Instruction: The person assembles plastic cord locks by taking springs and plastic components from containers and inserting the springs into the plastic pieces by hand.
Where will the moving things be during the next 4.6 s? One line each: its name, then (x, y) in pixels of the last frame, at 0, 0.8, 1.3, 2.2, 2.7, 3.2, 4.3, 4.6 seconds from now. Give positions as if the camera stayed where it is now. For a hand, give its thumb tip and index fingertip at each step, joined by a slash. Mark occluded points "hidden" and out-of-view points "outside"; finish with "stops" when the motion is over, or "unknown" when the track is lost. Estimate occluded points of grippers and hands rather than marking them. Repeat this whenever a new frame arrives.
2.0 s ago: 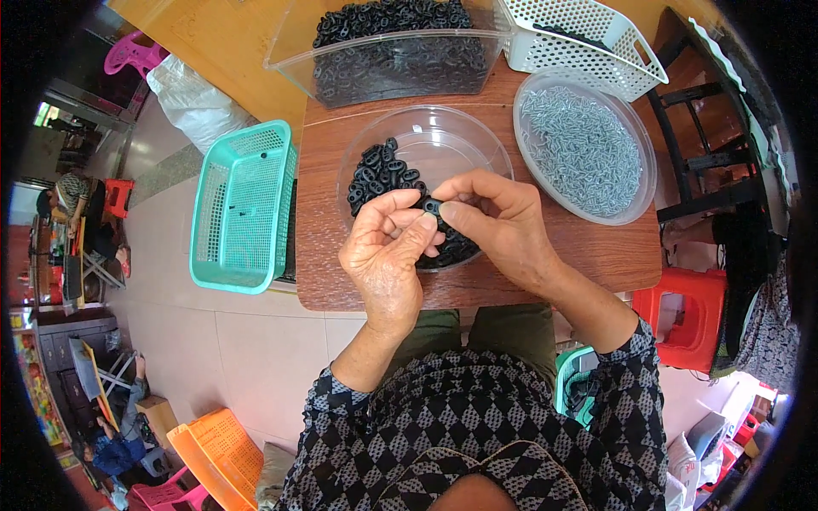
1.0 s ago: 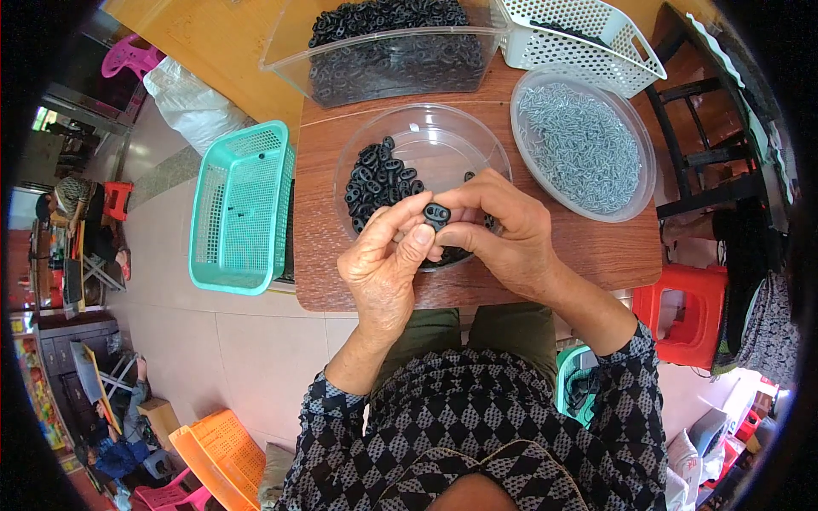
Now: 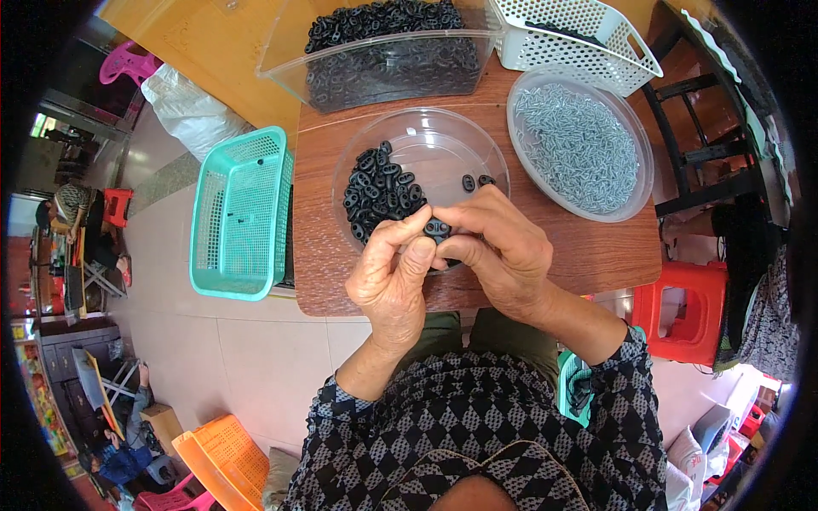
black plastic cord lock: (437, 229) (436, 238) (451, 249) hidden hidden hidden hidden hidden
left hand: (428, 244)/(422, 213) (427, 254)/(420, 225) (437, 259)/(433, 233) (473, 235)/(481, 216) (445, 209)/(453, 197) (462, 219)/(466, 200) (451, 229)/(450, 222) (444, 216)/(443, 209)
right hand: (444, 248)/(442, 215) (441, 257)/(444, 224) (458, 261)/(464, 237) (586, 21)/(589, 15) (599, 71)/(597, 56) (581, 107)/(577, 101) (531, 129)/(531, 124) (539, 119)/(538, 115)

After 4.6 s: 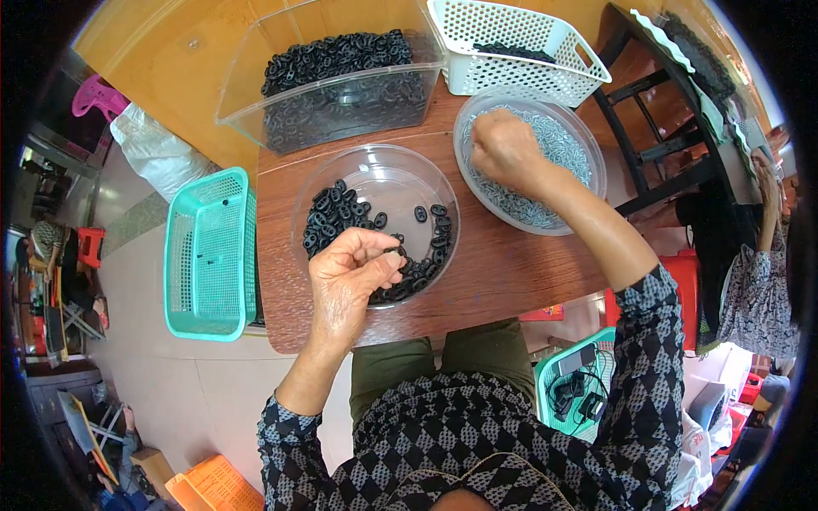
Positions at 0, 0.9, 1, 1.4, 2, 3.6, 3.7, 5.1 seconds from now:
black cord lock plunger: (395, 252) (365, 178) (360, 177) (374, 205) (364, 215) (364, 238) (364, 236) (357, 226)
small metal spring: hidden (376, 183) (369, 187) (388, 209) (378, 216) (373, 237) (373, 235) (358, 222)
left hand: (393, 256)/(392, 249) (368, 184)/(361, 185) (361, 183)/(354, 182) (368, 212)/(365, 211) (371, 219)/(371, 215) (364, 240)/(365, 234) (363, 241)/(364, 235) (353, 230)/(362, 229)
right hand: (482, 148)/(481, 145) (389, 190)/(395, 189) (385, 192)/(394, 194) (399, 208)/(400, 210) (387, 219)/(390, 222) (385, 240)/(384, 233) (385, 241)/(384, 234) (369, 220)/(375, 229)

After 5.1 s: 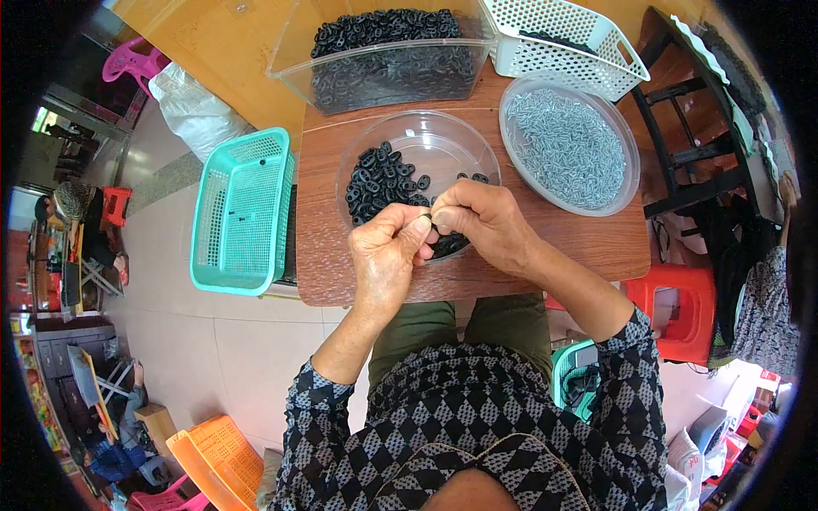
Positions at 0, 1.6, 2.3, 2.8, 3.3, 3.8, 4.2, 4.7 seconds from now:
black cord lock plunger: (427, 217) (405, 214) (433, 215) stops
black oval cord lock housing: hidden (418, 218) (455, 217) (455, 189) (443, 189) (438, 194) stops
small metal spring: (431, 215) (406, 206) (434, 208) stops
left hand: (424, 220)/(431, 220) (389, 211)/(399, 204) (415, 211)/(422, 206) (427, 208)/(431, 199) (430, 215)/(424, 208) (429, 216)/(419, 212) stops
right hand: (442, 215)/(445, 222) (432, 231)/(426, 214) (462, 227)/(467, 215) (465, 194)/(457, 181) (455, 183)/(455, 184) (447, 185)/(448, 190) stops

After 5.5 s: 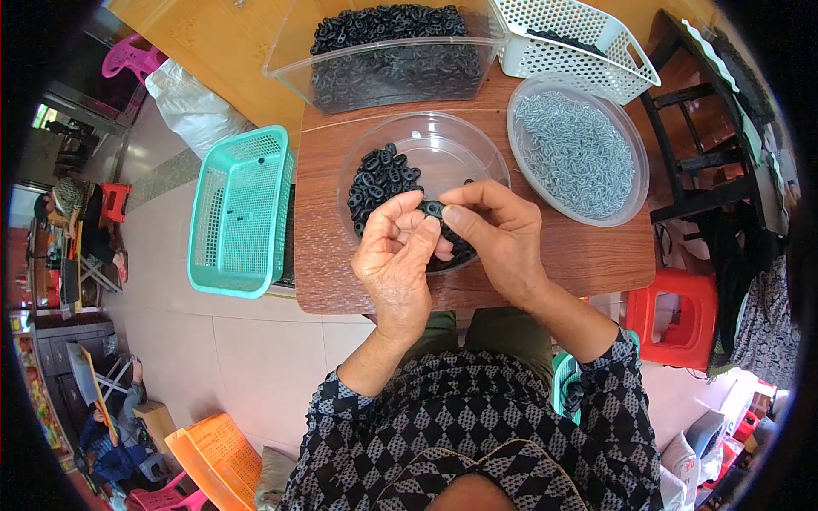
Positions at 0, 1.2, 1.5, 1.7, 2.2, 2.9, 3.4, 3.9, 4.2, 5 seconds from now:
black cord lock plunger: (431, 215) (441, 232) (443, 234) hidden hidden hidden hidden hidden hidden hidden
black oval cord lock housing: (433, 208) (446, 220) (446, 225) (448, 228) (447, 234) (589, 53) hidden hidden hidden hidden
black cord lock plunger: hidden hidden hidden hidden hidden hidden hidden hidden (475, 220) (457, 231)
left hand: (431, 221)/(417, 198) (443, 240)/(437, 204) (444, 242)/(437, 206) (443, 242)/(436, 212) (444, 249)/(434, 223) (441, 199)/(450, 188) (444, 207)/(446, 203) (449, 216)/(454, 205) (467, 229)/(468, 199) (459, 253)/(464, 239)
right hand: (451, 213)/(446, 207) (453, 244)/(450, 211) (453, 244)/(453, 217) (452, 247)/(457, 218) (452, 249)/(456, 221) (599, 65)/(598, 53) (586, 20)/(591, 17) (555, 144)/(552, 132) (485, 232)/(484, 223) (478, 260)/(476, 252)

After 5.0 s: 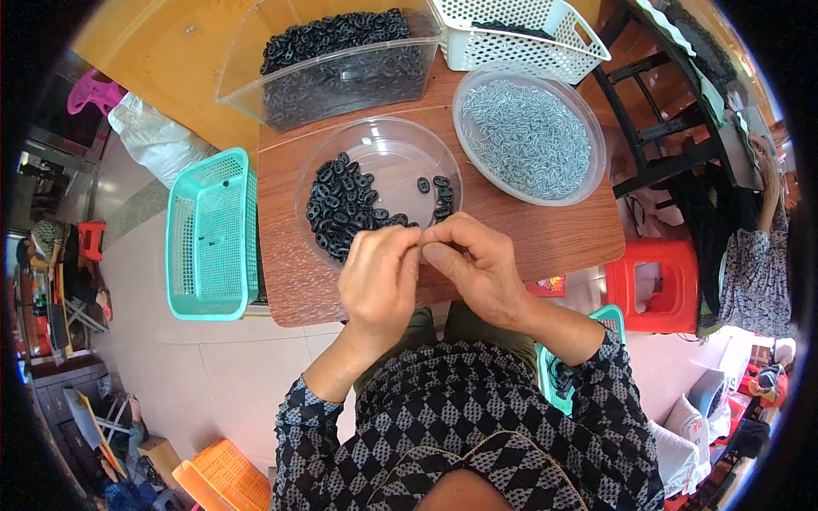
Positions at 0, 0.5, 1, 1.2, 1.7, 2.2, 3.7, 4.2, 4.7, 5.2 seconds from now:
right hand: (430, 254)/(428, 247) (474, 219)/(472, 198) (477, 191)/(477, 164) (475, 188)/(479, 176) (478, 194)/(483, 184) (472, 188)/(479, 192) (416, 235)/(421, 249) (414, 234)/(421, 250) (412, 236)/(419, 252) (405, 237)/(411, 248)

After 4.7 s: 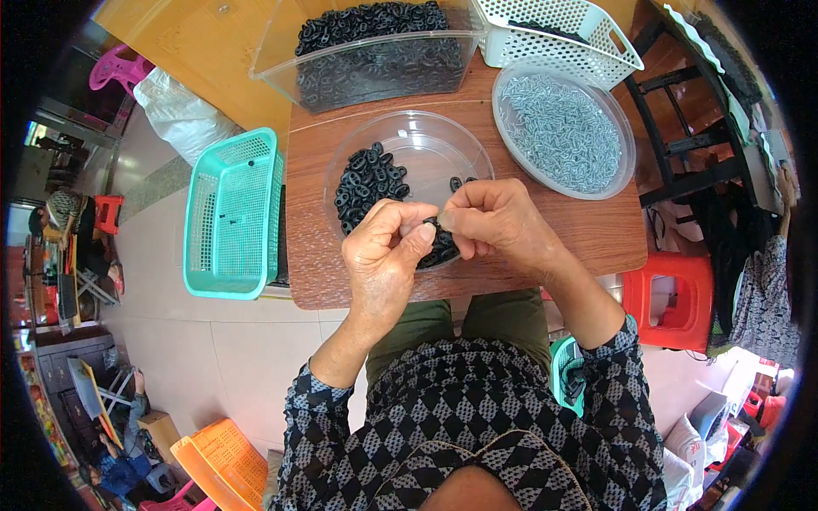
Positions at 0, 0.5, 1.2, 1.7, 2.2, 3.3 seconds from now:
black cord lock plunger: (431, 222) (428, 219) (416, 208) (414, 181) (356, 199) (398, 206)
small metal spring: (438, 220) (434, 214) (420, 205) (419, 179) (361, 196) (404, 202)
left hand: (431, 231)/(429, 219) (427, 227)/(429, 216) (414, 213)/(413, 200) (417, 185)/(413, 171) (353, 208)/(343, 191) (398, 215)/(390, 197)
right hand: (446, 216)/(451, 235) (437, 218)/(442, 231) (434, 202)/(434, 217) (431, 182)/(436, 192) (525, 170)/(528, 162) (456, 182)/(462, 179)

